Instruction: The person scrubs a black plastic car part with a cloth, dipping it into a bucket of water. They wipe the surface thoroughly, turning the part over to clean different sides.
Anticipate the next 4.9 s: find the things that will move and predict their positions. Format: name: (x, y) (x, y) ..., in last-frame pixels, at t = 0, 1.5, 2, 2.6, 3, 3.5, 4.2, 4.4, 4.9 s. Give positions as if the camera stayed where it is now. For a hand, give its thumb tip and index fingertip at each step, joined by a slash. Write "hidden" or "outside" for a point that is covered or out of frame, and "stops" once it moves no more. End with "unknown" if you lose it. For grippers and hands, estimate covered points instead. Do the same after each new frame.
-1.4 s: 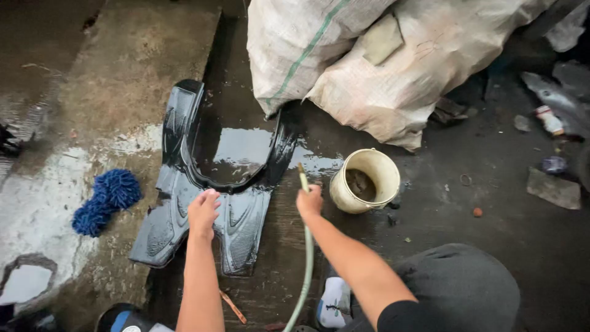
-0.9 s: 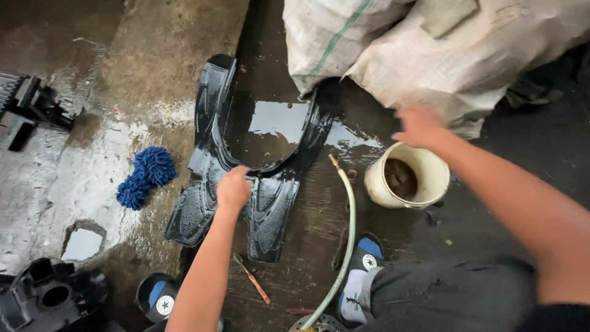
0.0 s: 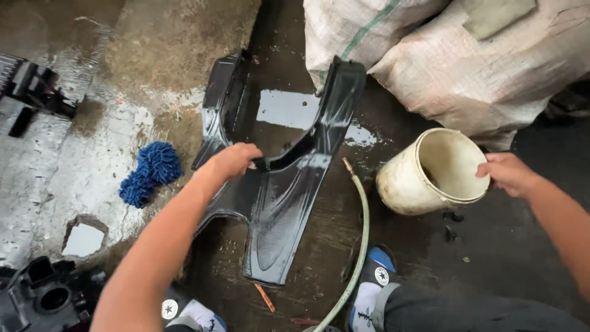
black plastic scooter floorboard panel: (251, 184) (283, 186) (273, 199) (265, 207) (268, 205) (278, 173) (274, 172) (275, 167) (275, 164)
white plastic bucket: (433, 172) (271, 211) stops
left hand: (250, 166)/(257, 159) (268, 167)/(273, 164) (266, 179)/(268, 170) (270, 243)/(274, 202) (276, 244)/(279, 204) (284, 212)/(285, 178) (272, 204)/(285, 175) (270, 196)/(285, 169) (278, 191)/(281, 167)
right hand: (481, 174)/(473, 167) (352, 172)/(349, 177) (325, 190)/(329, 176) (320, 195)/(336, 177) (266, 167)/(262, 159) (265, 145)/(270, 144) (303, 185)/(306, 162) (317, 206)/(318, 176) (333, 156)/(335, 145)

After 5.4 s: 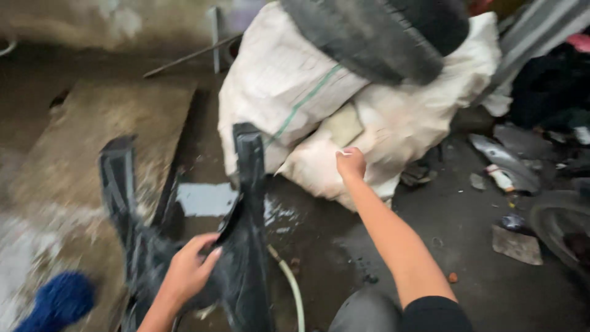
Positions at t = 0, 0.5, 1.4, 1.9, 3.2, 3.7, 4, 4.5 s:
black plastic scooter floorboard panel: (189, 263) (184, 274) (183, 261) stops
beige chamois cloth: (343, 125) (335, 125) (183, 290) (199, 278) (203, 276) (199, 277) (211, 264) (198, 284)
left hand: (215, 255)/(216, 238) (175, 264)/(171, 250) (160, 262)/(194, 231) (232, 269)/(233, 262) (187, 258)/(195, 248) (166, 254)/(174, 264) (216, 281)/(185, 246) (195, 263)/(196, 254)
right hand: (339, 154)/(344, 153) (342, 132)/(348, 130) (196, 304)/(179, 286) (198, 291)/(190, 277) (224, 261)/(223, 240) (239, 243)/(224, 239) (232, 257)/(230, 234) (213, 299)/(210, 252)

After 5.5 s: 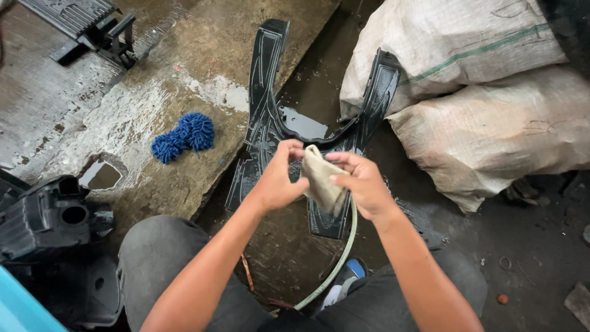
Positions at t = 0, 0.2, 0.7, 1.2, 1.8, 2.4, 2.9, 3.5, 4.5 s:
beige chamois cloth: (324, 179) (333, 179) (323, 172) (328, 175) (337, 165) (320, 151) (322, 174) (327, 158) (327, 193)
left hand: (304, 181)/(302, 145) (312, 183)/(306, 149) (309, 183)/(317, 154) (319, 183)/(314, 179) (294, 186)/(302, 162) (299, 187)/(302, 170) (299, 183)/(302, 171) (303, 183)/(307, 170) (300, 176)/(304, 168)
right hand: (329, 176)/(327, 155) (352, 160)/(350, 142) (328, 186)/(328, 164) (338, 171)/(335, 152) (343, 174)/(334, 155) (328, 153)/(317, 149) (333, 175)/(320, 174) (336, 162)/(323, 158) (339, 198)/(323, 195)

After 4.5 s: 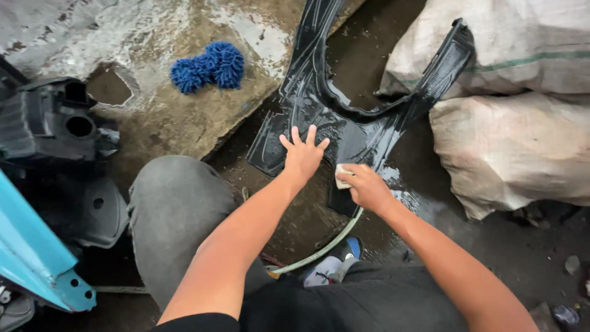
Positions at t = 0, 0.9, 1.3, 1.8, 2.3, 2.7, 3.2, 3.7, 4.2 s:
beige chamois cloth: (344, 176) (341, 190) (342, 207) (340, 172) (335, 198) (339, 213) (349, 182) (356, 215) (358, 197)
left hand: (320, 150)/(326, 143) (322, 159)/(325, 140) (325, 160)/(326, 139) (322, 160)/(324, 139) (321, 158)/(325, 137) (331, 166)/(325, 138) (332, 170)/(325, 138) (333, 180)/(324, 138) (331, 183)/(324, 138)
right hand: (355, 184)/(339, 177) (350, 198)/(335, 188) (350, 213)/(335, 206) (349, 180)/(334, 165) (346, 203)/(329, 195) (349, 216)/(331, 211) (359, 190)/(344, 179) (370, 221)/(350, 211) (368, 201)/(355, 198)

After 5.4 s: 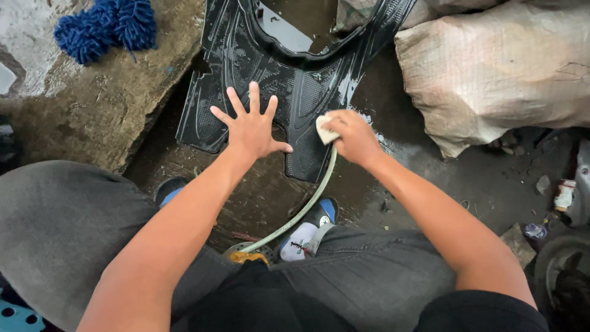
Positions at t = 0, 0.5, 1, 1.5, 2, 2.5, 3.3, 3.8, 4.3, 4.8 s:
beige chamois cloth: (325, 129) (318, 175) (295, 199) (316, 182) (326, 184) (330, 157) (299, 158) (322, 120) (302, 124) (299, 138)
left hand: (289, 151)/(272, 98) (291, 151)/(271, 100) (288, 150)/(273, 98) (290, 149)/(274, 98) (290, 150)/(274, 99) (288, 157)/(274, 99) (285, 160)/(268, 101) stops
right hand: (338, 137)/(325, 130) (329, 180)/(319, 178) (310, 202)/(293, 201) (329, 186)/(314, 185) (338, 185)/(321, 184) (345, 156)/(321, 156) (317, 164)/(291, 155) (329, 122)/(315, 115) (308, 124)/(297, 120) (306, 143)/(295, 135)

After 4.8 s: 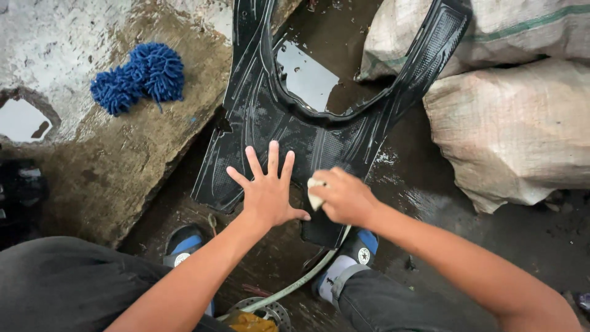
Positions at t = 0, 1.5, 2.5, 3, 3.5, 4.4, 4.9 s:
beige chamois cloth: (315, 193) (383, 119) (336, 158) (339, 192) (377, 126) (385, 132) (342, 169)
right hand: (323, 197)/(311, 190) (388, 126)/(377, 115) (343, 169)/(329, 156) (349, 199)/(334, 190) (385, 137)/(368, 124) (393, 142)/(380, 133) (351, 178)/(336, 166)

